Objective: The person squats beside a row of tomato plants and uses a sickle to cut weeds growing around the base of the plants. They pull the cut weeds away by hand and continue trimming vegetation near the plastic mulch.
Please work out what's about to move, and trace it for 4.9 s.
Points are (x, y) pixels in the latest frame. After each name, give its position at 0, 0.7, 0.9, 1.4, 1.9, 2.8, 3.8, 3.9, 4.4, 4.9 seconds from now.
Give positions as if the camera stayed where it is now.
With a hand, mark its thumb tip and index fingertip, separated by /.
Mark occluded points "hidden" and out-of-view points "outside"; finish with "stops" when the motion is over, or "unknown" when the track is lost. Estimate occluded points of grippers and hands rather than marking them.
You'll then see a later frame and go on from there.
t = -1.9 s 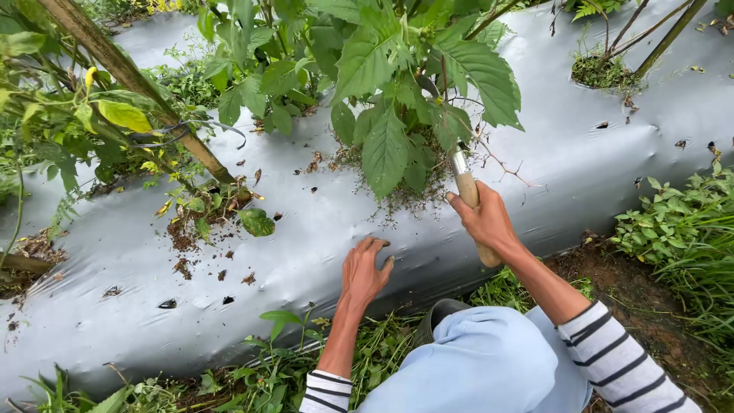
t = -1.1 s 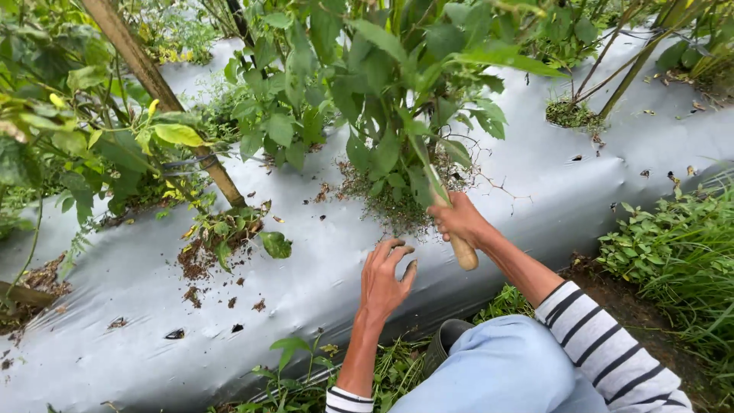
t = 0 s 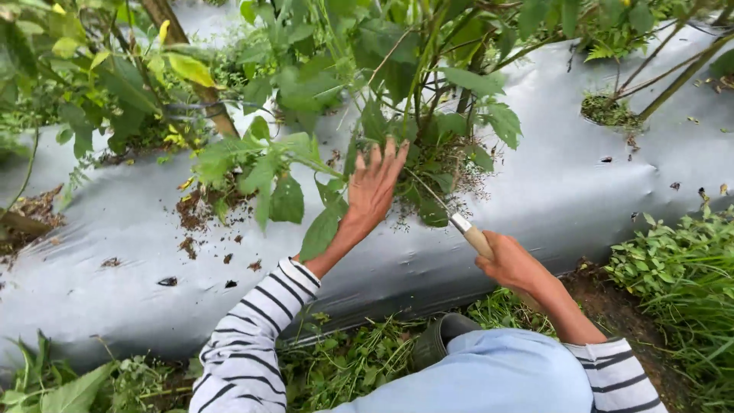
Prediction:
sickle with wooden handle: (460, 223) (462, 240) (457, 240) (427, 265) (436, 289) (517, 213) (452, 241) (453, 242) (461, 240) (457, 229)
bunch of leafy green weeds: (298, 172) (309, 257) (326, 268) (315, 270) (319, 266) (400, 217) (372, 222) (371, 219) (377, 209) (389, 234)
left hand: (384, 176)/(404, 146) (337, 250)/(336, 241) (315, 291)/(308, 287) (329, 284)/(310, 272) (319, 279)/(318, 279) (435, 226)/(433, 232) (366, 235)/(368, 211) (367, 228)/(370, 207) (369, 217)/(378, 195) (393, 236)/(389, 232)
right hand: (479, 263)/(481, 251) (481, 278)/(484, 269) (461, 266)/(483, 269) (418, 275)/(436, 276) (441, 302)/(455, 303) (498, 227)/(498, 236) (448, 253)/(455, 252) (449, 255)/(459, 252) (457, 251)/(462, 252) (447, 237)/(460, 239)

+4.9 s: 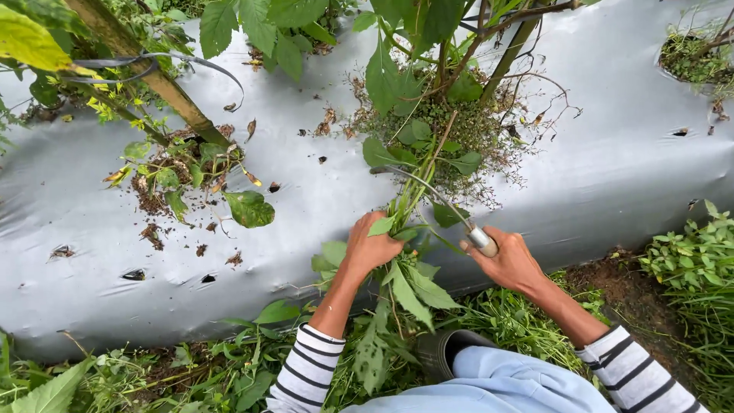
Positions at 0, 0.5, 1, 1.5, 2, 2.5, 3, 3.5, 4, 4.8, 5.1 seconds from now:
sickle with wooden handle: (478, 237) (504, 223) (561, 254) (557, 254) (541, 202) (454, 124) (438, 191) (504, 231) (560, 223) (449, 116) (445, 128)
bunch of leafy green weeds: (392, 241) (407, 234) (410, 242) (436, 288) (433, 306) (433, 306) (433, 306) (433, 306) (433, 306) hidden hidden
weed sprig with broad leaves: hidden hidden hidden hidden hidden hidden (256, 190) (361, 246) (402, 248) hidden hidden
small leafy weed sprig: hidden hidden hidden hidden hidden hidden hidden hidden (387, 75) (349, 102) (394, 119)
left hand: (397, 242)/(392, 236) (409, 215)/(415, 217) (408, 235)/(414, 216) (435, 296)/(436, 255) (432, 278)/(421, 234) (411, 242)/(404, 211) (329, 176)/(321, 156) (388, 221)/(389, 228) (447, 239)/(429, 195) (380, 106)/(374, 85) (387, 120)/(386, 106)
right hand: (465, 247)/(481, 249) (498, 234)/(508, 258) (548, 268)/(578, 294) (543, 270)/(565, 283) (525, 224)/(540, 232) (443, 140)/(446, 146) (434, 207)/(446, 211) (502, 247)/(516, 263) (542, 241)/(566, 263) (441, 143)/(443, 139) (444, 151)/(449, 152)

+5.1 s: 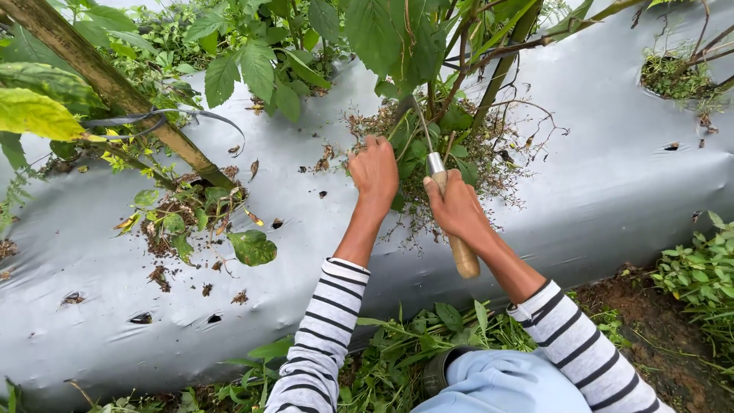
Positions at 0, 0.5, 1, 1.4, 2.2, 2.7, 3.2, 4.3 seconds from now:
sickle with wooden handle: (435, 163) (484, 197) (456, 201) (483, 240) (422, 158) (371, 135) (418, 117) (456, 132)
small leafy weed sprig: (388, 155) (387, 220) (386, 313) (389, 319) (391, 312) hidden hidden hidden
left hand: (382, 157)/(380, 144) (372, 199)/(381, 193) (373, 336)/(380, 314) (378, 350)/(382, 323) (401, 345)/(404, 321) stops
right hand: (436, 184)/(441, 184) (479, 234)/(486, 228) (455, 239)/(472, 220) (478, 273)/(491, 261) (429, 194)/(437, 179) (374, 176)/(379, 161) (410, 171)/(429, 163) (475, 154)/(472, 193)

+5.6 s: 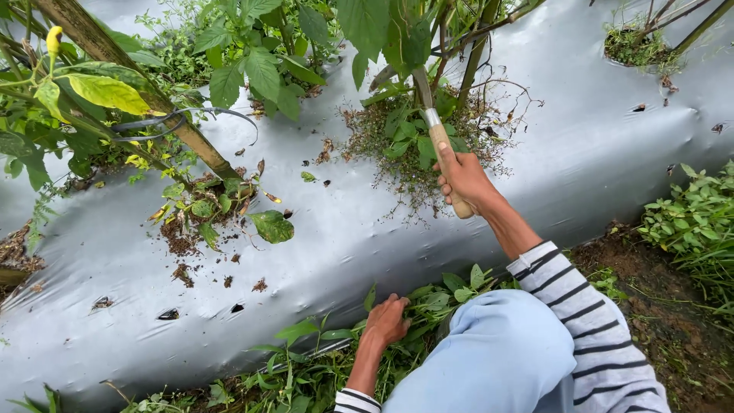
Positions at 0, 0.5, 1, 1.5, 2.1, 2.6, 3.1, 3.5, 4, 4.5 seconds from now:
sickle with wooden handle: (431, 117) (464, 178) (463, 154) (463, 144) (434, 109) (416, 109) (424, 117) (539, 184) (462, 121) (401, 111)
tall leafy weed stalk: hidden (468, 127) (484, 79) (492, 89) hidden hidden hidden (384, 108) (375, 82) (324, 80)
left hand: (407, 320)/(407, 303) (402, 275)/(401, 265) (416, 240)/(412, 213) (417, 235)/(414, 203) (416, 234)/(412, 204) (412, 232)/(410, 205) (412, 231)/(409, 205) (409, 233)/(409, 207) (409, 235)/(411, 213) (413, 239)/(413, 218)
right hand: (443, 147)/(436, 171) (472, 181)/(463, 207) (472, 179)/(463, 204) (470, 172)/(462, 197) (441, 144)/(442, 166) (429, 122)/(422, 149) (440, 134)/(436, 162) (560, 218)/(554, 255) (469, 163)/(492, 178) (420, 130)/(416, 157)

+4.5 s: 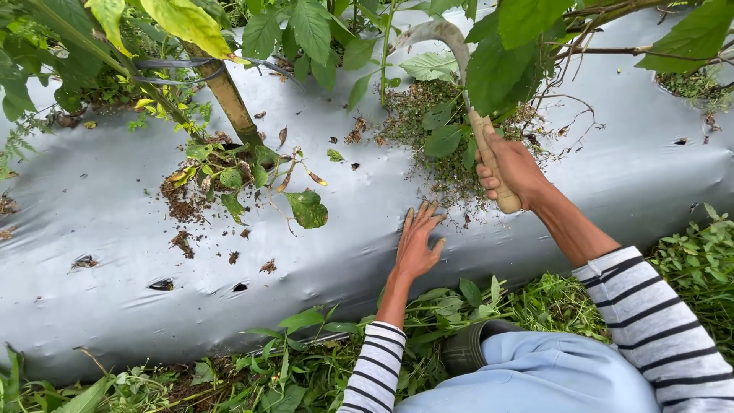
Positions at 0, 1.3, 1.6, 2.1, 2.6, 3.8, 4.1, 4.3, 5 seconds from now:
sickle with wooden handle: (470, 103) (469, 107) (515, 147) (542, 185) (550, 211) (607, 302) (581, 321) (577, 321) (589, 353)
tall leafy weed stalk: (387, 52) (399, 59) (429, 83) (430, 132) (431, 233) (425, 237) (448, 272) (458, 294) (466, 306)
left hand: (442, 242)/(446, 220) (447, 236)/(450, 220) (408, 177)/(416, 168) (441, 209)/(442, 225) (425, 353)/(424, 360) (438, 266)/(437, 252) (465, 320)/(461, 284) (450, 332)/(466, 307) (482, 316)/(483, 308)
right hand: (489, 129)/(476, 159) (500, 137)/(481, 167) (539, 184)/(528, 221) (551, 234)/(549, 253) (558, 260)/(571, 271) (586, 312)/(604, 313) (562, 331)/(575, 326) (557, 328)/(570, 327) (581, 359)/(588, 363)

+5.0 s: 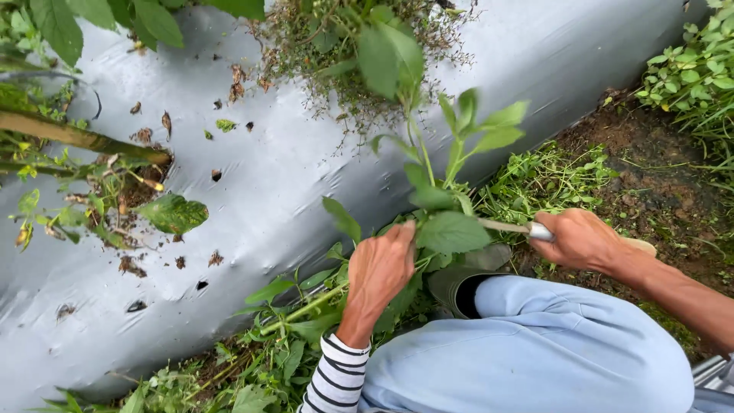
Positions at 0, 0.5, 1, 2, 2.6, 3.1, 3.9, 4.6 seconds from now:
sickle with wooden handle: (540, 232) (544, 252) (598, 225) (533, 200) (352, 140) (241, 130) stops
tall leafy weed stalk: (424, 218) (429, 223) (426, 208) (443, 220) stops
left hand: (406, 239)/(408, 229) (417, 236)/(425, 223) (428, 198)/(437, 198) (436, 234)/(428, 197) (341, 190)/(315, 168) (303, 194)/(256, 175) (327, 201)/(285, 166) (351, 104)/(339, 77)
right hand: (539, 238)/(548, 239) (539, 254)/(542, 257) (579, 232)/(586, 247) (513, 207)/(532, 212) (348, 154)/(358, 141) (242, 144)/(246, 128) (294, 161)/(298, 126) outside

